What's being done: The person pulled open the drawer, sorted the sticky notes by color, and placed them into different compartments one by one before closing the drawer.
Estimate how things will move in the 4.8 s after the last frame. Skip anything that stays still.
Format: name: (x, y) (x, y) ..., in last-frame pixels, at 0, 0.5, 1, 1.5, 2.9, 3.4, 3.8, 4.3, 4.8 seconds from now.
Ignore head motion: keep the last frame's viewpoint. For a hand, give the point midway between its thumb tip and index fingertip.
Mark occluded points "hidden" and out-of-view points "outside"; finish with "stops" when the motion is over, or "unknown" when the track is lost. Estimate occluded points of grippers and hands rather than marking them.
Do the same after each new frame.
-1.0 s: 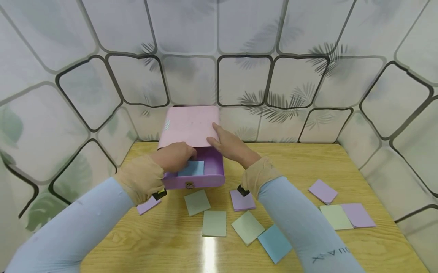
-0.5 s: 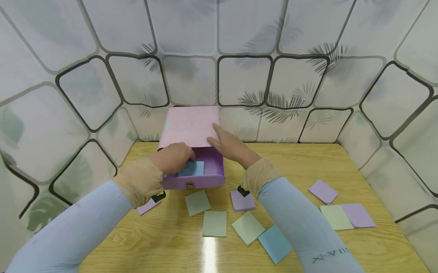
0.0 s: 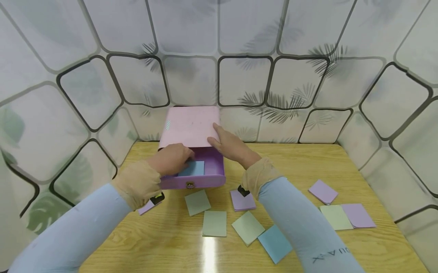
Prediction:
left hand: (191, 163) (189, 162) (193, 166) (224, 197) (175, 175) (167, 178) (166, 181) (161, 181) (160, 181)

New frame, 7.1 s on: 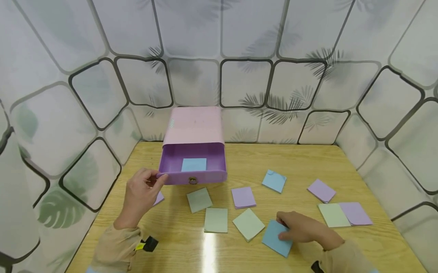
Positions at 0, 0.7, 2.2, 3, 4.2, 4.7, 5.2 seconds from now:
blue sticky note pad: (278, 238) (282, 212) (265, 167) (233, 148) (194, 156) (192, 161) (193, 164)
right hand: (278, 231) (282, 203) (268, 157) (235, 138) (196, 146) (194, 152) (195, 157)

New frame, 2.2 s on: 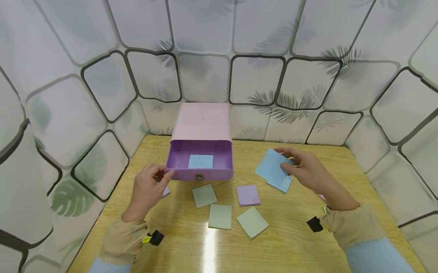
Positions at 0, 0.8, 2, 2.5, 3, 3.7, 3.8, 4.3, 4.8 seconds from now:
blue sticky note pad: (274, 168) (241, 147) (201, 154) (200, 158) (200, 161) stops
right hand: (277, 157) (244, 137) (204, 144) (202, 149) (202, 154) (203, 158) (203, 158) (204, 158) (214, 153)

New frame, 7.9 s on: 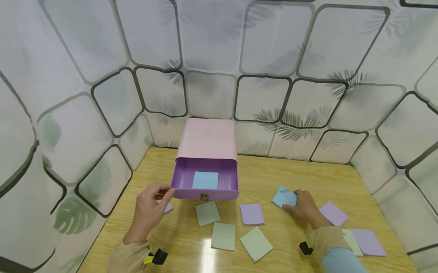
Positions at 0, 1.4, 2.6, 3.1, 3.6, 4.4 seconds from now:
blue sticky note pad with curled corner: (285, 199) (287, 197) (289, 189) (288, 184) (296, 180) (287, 172)
right hand: (289, 199) (289, 195) (293, 184) (294, 180) (301, 172) (291, 161)

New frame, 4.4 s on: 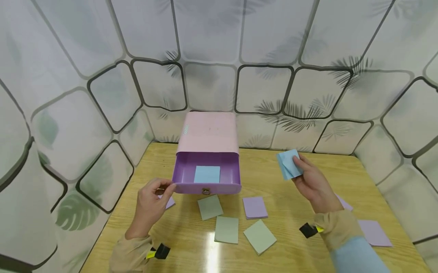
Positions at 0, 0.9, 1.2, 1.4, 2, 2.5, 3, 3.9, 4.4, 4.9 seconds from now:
blue sticky note pad with curled corner: (289, 165) (264, 150) (241, 152) (232, 153) (217, 158) (211, 166) (212, 169) stops
right hand: (294, 154) (263, 142) (244, 144) (235, 146) (217, 151) (208, 158) (207, 163) (207, 170) (213, 166) (242, 177)

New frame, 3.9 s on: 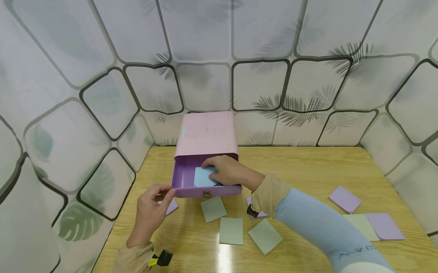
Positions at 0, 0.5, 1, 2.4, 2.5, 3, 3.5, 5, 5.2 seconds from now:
purple plastic drawer: (206, 180) (206, 180) (206, 180) (204, 178) (205, 178) (204, 176) (205, 175) (205, 164) (205, 163)
left hand: (175, 190) (173, 190) (172, 194) (172, 196) (172, 196) (172, 194) (173, 191) (176, 172) (176, 169)
right hand: (205, 172) (210, 168) (240, 178) (241, 190) (241, 190) (240, 187) (240, 184) (237, 166) (237, 164)

